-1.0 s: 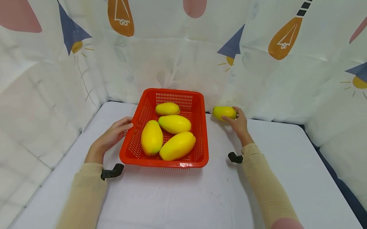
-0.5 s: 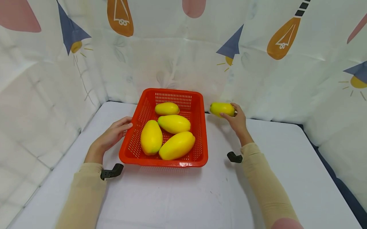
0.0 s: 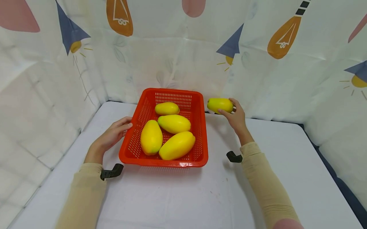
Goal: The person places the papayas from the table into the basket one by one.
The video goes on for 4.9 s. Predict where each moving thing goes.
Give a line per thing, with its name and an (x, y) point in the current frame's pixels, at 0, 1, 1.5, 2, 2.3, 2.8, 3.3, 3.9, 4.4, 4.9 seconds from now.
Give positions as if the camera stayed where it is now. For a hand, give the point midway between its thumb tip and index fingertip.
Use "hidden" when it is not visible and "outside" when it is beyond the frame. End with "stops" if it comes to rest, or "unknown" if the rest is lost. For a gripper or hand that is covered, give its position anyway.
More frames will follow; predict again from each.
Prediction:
yellow papaya: (220, 106) (217, 103) (214, 103) (211, 103) (210, 102) (208, 102) (206, 101) (202, 100) (200, 100) (189, 108)
right hand: (219, 104) (216, 101) (214, 100) (211, 100) (209, 100) (208, 99) (208, 98) (204, 99) (204, 99) (201, 100)

